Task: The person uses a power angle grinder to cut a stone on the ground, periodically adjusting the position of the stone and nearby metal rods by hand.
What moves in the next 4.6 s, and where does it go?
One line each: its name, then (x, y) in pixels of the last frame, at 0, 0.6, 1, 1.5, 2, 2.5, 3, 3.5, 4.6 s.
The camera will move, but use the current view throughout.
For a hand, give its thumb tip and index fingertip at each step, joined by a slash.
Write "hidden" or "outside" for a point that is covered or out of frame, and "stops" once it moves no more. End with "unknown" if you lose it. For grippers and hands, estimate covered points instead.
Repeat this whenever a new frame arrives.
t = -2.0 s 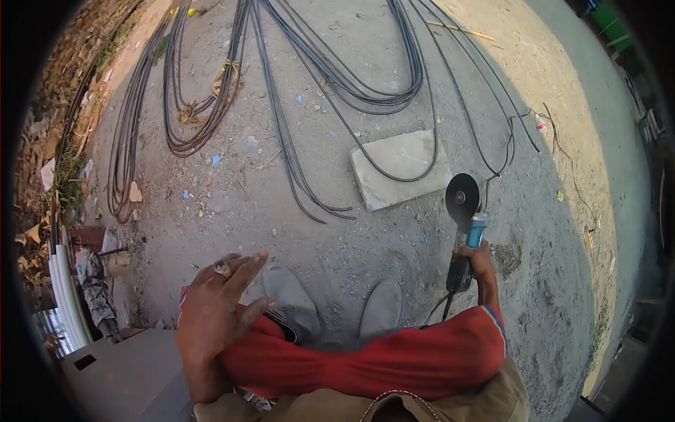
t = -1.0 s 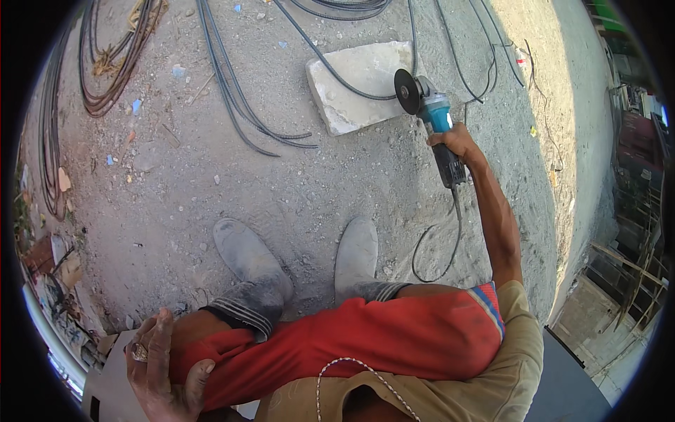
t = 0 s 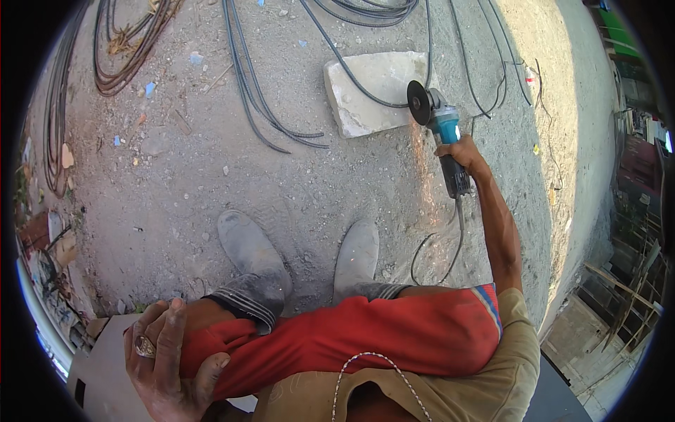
left hand: (231, 365)/(175, 304) (232, 367)/(178, 310) (232, 370)/(180, 318) (232, 369)/(183, 317) (229, 369)/(181, 319) (224, 370)/(181, 322) (224, 372)/(182, 324) (222, 374)/(181, 326) (216, 371)/(176, 325)

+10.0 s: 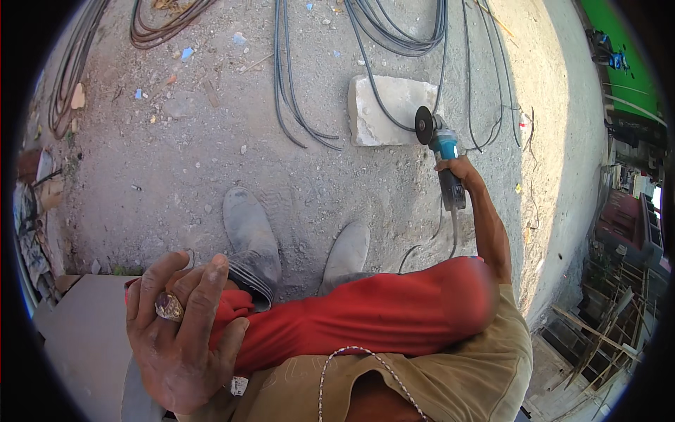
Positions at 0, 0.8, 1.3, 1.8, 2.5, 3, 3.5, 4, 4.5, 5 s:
teal and black angle grinder: (446, 150) (443, 149) (443, 157) (443, 162) (460, 233) (454, 264) (453, 241) (445, 228) (462, 210) (464, 211)
steel rebar with curved end: (361, 44) (361, 44) (361, 44) (361, 44) (361, 44) (384, 28) (365, 23) (335, 39) (375, 29) (375, 29)
left hand: (229, 330)/(216, 263) (244, 327)/(233, 258) (243, 328)/(231, 257) (243, 329)/(233, 261) (355, 79)/(361, 63) (373, 64)/(360, 55) (356, 64)/(339, 54) (326, 53)/(319, 39) (385, 189)/(388, 185) (415, 262)/(414, 237)
right hand: (438, 168)/(442, 167) (435, 166)/(438, 167) (436, 175)/(440, 175) (437, 181)/(442, 181) (449, 240)/(451, 236) (441, 272)/(446, 263) (441, 246)/(444, 241) (431, 236)/(435, 227) (452, 212)/(451, 211) (458, 208)/(452, 207)

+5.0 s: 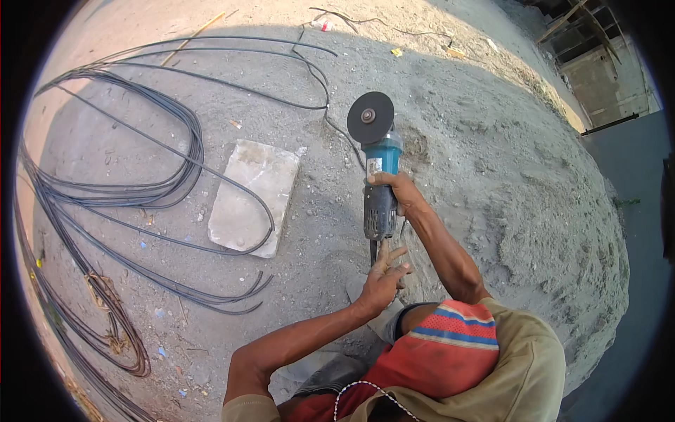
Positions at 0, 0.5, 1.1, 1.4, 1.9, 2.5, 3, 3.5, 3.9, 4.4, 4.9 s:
teal and black angle grinder: (380, 164) (376, 174) (374, 187) (350, 190) (315, 201) (330, 198) stops
steel rebar with curved end: (142, 230) (142, 230) (142, 230) (142, 230) (142, 230) (142, 230) (142, 230) (142, 230) (168, 242) (140, 282) (78, 307)
steel rebar with curved end: (158, 142) (158, 142) (158, 142) (158, 142) (158, 142) (158, 142) (158, 142) (158, 142) (177, 152) (249, 90) (194, 74)
left hand: (402, 264)/(381, 241) (370, 260)/(379, 253) (357, 248)/(352, 243) (371, 238)/(351, 225) (330, 245)/(313, 235) (331, 243)/(308, 227) (335, 245)/(304, 226) (233, 245)/(227, 241) (226, 256)/(220, 254) (221, 325)/(215, 321) (227, 285)/(211, 269)
right hand: (368, 178)/(367, 180) (366, 194)/(367, 187) (376, 200)/(363, 200) (350, 206)/(338, 206) (357, 270)/(355, 248) (363, 296)/(356, 277) (357, 299)/(350, 285) (340, 291)/(334, 281) (252, 198)/(254, 183) (301, 87)/(300, 84) (309, 267)/(300, 256)

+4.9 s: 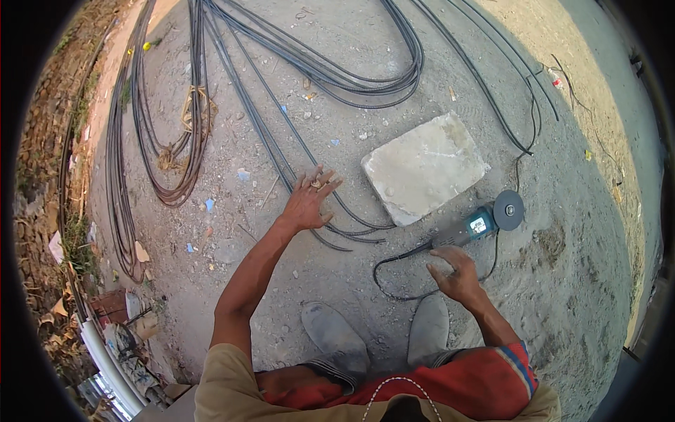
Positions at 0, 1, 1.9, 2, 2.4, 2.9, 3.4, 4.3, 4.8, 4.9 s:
pair of U-bent steel rebars: hidden hidden hidden hidden hidden hidden hidden (371, 90) (376, 103) (380, 96)
left hand: (337, 211)/(336, 185) (313, 232)/(311, 211) (396, 267)/(381, 232) (392, 269)/(377, 232) (395, 286)/(381, 244) (444, 285)/(439, 236) (491, 89)/(480, 77) (392, 110)/(374, 88) (386, 115)/(382, 115) (388, 110)/(385, 111)
right hand: (430, 267)/(434, 253) (440, 303)/(441, 291) (352, 225)/(351, 206) (342, 228)/(343, 207) (336, 228)/(343, 195) (403, 228)/(402, 181) (452, 147)/(457, 137) (429, 170)/(440, 154) (427, 172)/(439, 158) (432, 166)/(443, 152)

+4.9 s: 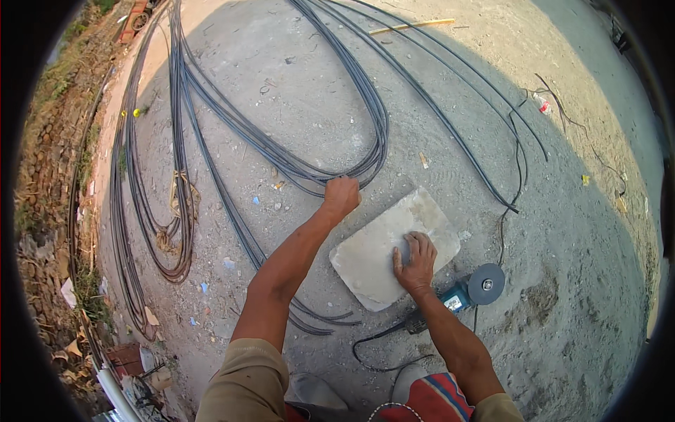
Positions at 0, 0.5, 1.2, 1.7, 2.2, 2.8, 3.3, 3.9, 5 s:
pair of U-bent steel rebars: (342, 179) (295, 174) (261, 184) (301, 234) (248, 250) (254, 227) (350, 268) (345, 258) (347, 255)
left hand: (352, 193)/(349, 194) (320, 163)/(292, 178) (291, 179)/(263, 192) (320, 232)/(303, 239) (273, 233)/(258, 251) (284, 213)/(261, 229) (376, 265)/(350, 270) (358, 268)/(352, 255) (354, 265)/(345, 253)
right hand: (397, 250)/(408, 234) (389, 247)/(400, 232) (391, 245)/(399, 231) (396, 252)/(402, 240) (396, 244)/(403, 229) (391, 242)/(398, 227) (405, 250)/(414, 235) (406, 240)/(414, 231) (364, 275)/(378, 250)

